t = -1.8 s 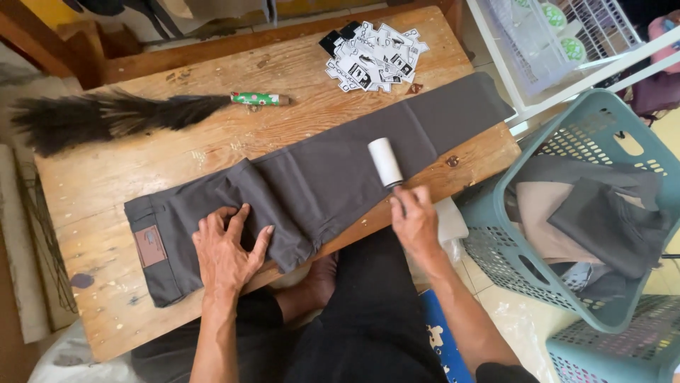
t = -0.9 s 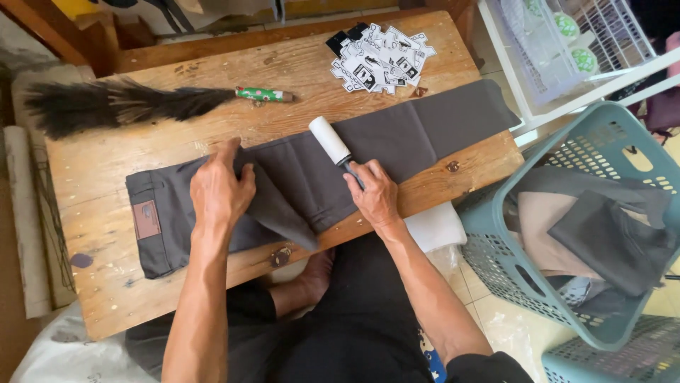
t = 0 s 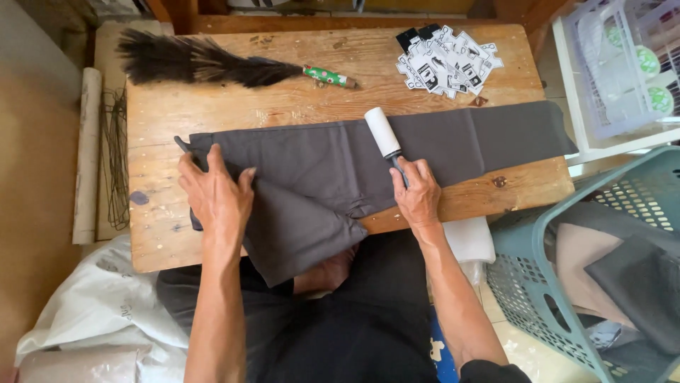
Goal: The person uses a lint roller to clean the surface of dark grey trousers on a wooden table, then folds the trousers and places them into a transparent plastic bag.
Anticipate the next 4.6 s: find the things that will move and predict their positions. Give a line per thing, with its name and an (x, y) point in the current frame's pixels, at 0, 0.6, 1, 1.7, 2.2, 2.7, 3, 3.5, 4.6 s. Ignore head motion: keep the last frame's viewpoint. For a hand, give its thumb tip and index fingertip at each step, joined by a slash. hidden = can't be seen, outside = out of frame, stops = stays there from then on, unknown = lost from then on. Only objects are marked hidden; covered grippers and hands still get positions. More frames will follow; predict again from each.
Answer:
white lint roller with grey handle: (387, 140) (386, 142) (347, 135) (317, 135) (291, 142) (225, 129) (228, 173) (247, 138) (287, 143)
dark grey trousers: (345, 170) (344, 172) (340, 170) (328, 173) stops
left hand: (249, 175)/(213, 150) (244, 200)/(217, 184) (228, 182)/(201, 167) (231, 240)/(215, 229) (267, 207)/(247, 188) (265, 206)/(242, 195) stops
right hand: (392, 169)/(397, 161) (392, 170)/(398, 161) (359, 166)/(362, 157) (331, 162)/(334, 151) (314, 167)/(314, 155) (252, 143)/(250, 132) (259, 183)/(256, 175) (271, 155)/(271, 147) (310, 160)/(310, 152)

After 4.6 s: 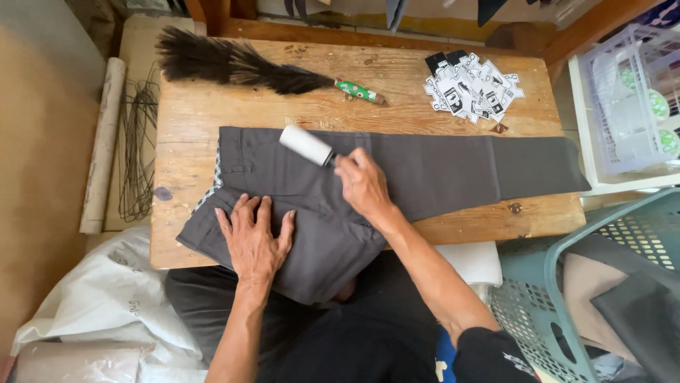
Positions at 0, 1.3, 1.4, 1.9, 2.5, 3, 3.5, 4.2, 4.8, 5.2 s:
white lint roller with grey handle: (316, 151) (373, 157) (355, 208) (372, 222) (374, 154) (261, 154) (316, 148) (351, 199) (377, 221) (518, 206)
right hand: (337, 170)/(336, 162) (395, 177)/(394, 171) (383, 222)/(380, 214) (397, 242)/(394, 231) (390, 180)/(392, 176) (271, 185)/(275, 177) (325, 180)/(335, 178) (366, 225)/(372, 215) (391, 250)/(395, 241) (510, 234)/(513, 231)

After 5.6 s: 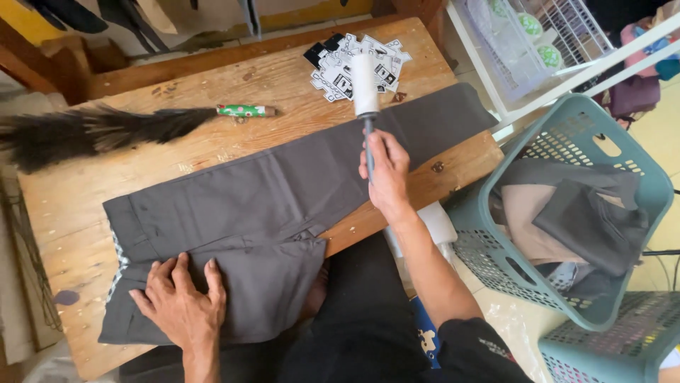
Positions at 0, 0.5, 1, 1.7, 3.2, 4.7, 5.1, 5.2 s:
white lint roller with grey handle: (367, 98) (301, 83) (290, 73) stops
dark grey trousers: (282, 197) (282, 197) (282, 197) (282, 197) (292, 194) (267, 199) (248, 209) (247, 211)
left hand: (209, 261)/(184, 257) (211, 264)/(184, 259) (210, 263)/(183, 258) (210, 265)/(185, 260) (249, 255)/(210, 254) (281, 235)/(244, 213) (262, 243)/(226, 220) (254, 246)/(218, 223)
right hand: (371, 135)/(363, 133) (317, 70)/(320, 61) (279, 35)/(279, 26) (269, 208)/(259, 173) (295, 216)/(308, 170) (321, 216)/(339, 179) (400, 170)/(409, 164) (463, 142)/(469, 140)

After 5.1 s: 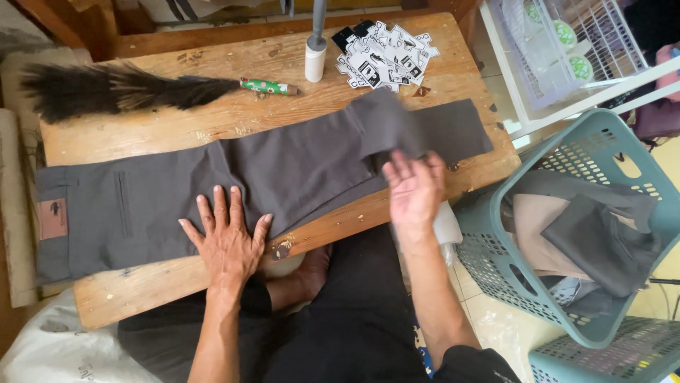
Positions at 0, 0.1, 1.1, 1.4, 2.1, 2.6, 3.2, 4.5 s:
dark grey trousers: (260, 181) (260, 183) (264, 188) (269, 183) (269, 183) (269, 183) (269, 183) (304, 179)
left hand: (270, 217)/(236, 191) (261, 220)/(228, 193) (262, 221)/(228, 193) (263, 222)/(228, 194) (263, 187)/(234, 157) (183, 168)/(135, 148) (259, 220)/(230, 189) (211, 207)/(168, 189)
right hand: (415, 160)/(424, 155) (482, 139)/(487, 138) (454, 150)/(483, 158) (396, 150)/(422, 127) (344, 158)/(366, 128) (385, 141)/(398, 116) (351, 165)/(366, 134) (300, 203)/(304, 172)

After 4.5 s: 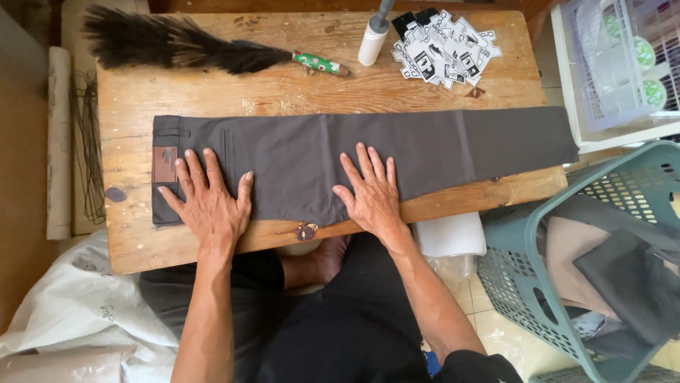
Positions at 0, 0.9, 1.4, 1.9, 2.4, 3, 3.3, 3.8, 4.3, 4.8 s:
dark grey trousers: (345, 165) (355, 166) (351, 155) (338, 145) (333, 147) (328, 146) (324, 144) (306, 149) (284, 156) (321, 152)
left hand: (247, 177)/(208, 152) (245, 172)/(210, 152) (232, 124)/(245, 90) (212, 126)/(206, 91) (205, 212)/(208, 198) (314, 187)/(299, 156) (307, 187)/(292, 157) (299, 184)/(288, 160) (303, 188)/(279, 146) (317, 202)/(307, 169)
right hand: (333, 189)/(343, 157) (413, 174)/(428, 150) (452, 127)/(445, 108) (462, 113)/(470, 96) (454, 168)/(451, 159) (487, 149)/(501, 140) (524, 144)/(566, 136) (466, 130)/(475, 119) (388, 168)/(389, 168) (524, 165)/(536, 167)

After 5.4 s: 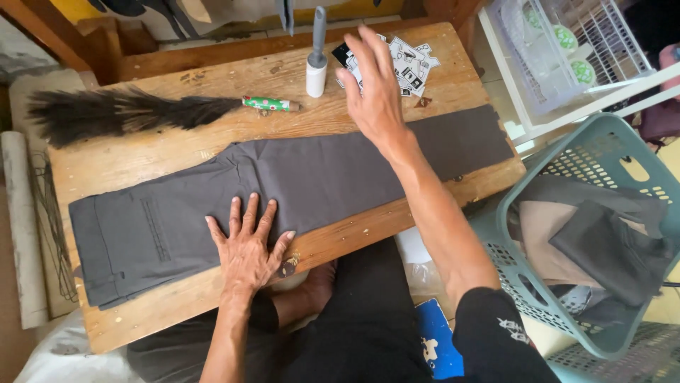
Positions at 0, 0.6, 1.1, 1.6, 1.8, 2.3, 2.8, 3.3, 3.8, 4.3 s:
white lint roller with grey handle: (317, 66) (318, 109) (309, 119) (343, 180) (391, 162) (393, 148) (389, 160) (456, 146) (444, 183) (335, 210)
left hand: (291, 233)/(273, 202) (291, 233)/(272, 201) (294, 234)/(274, 202) (295, 240)/(273, 206) (294, 240)/(273, 207) (294, 240)/(272, 207) (294, 241)/(273, 208) (296, 241)/(273, 208) (295, 240)/(272, 207) (282, 251)/(246, 222)
right hand: (342, 68)/(348, 38) (324, 150)/(345, 95) (283, 156)/(292, 154) (355, 213)/(355, 199) (390, 191)/(393, 182) (393, 177)/(396, 168) (391, 190)/(393, 181) (456, 171)/(458, 163) (445, 209)/(447, 204) (346, 241)/(345, 230)

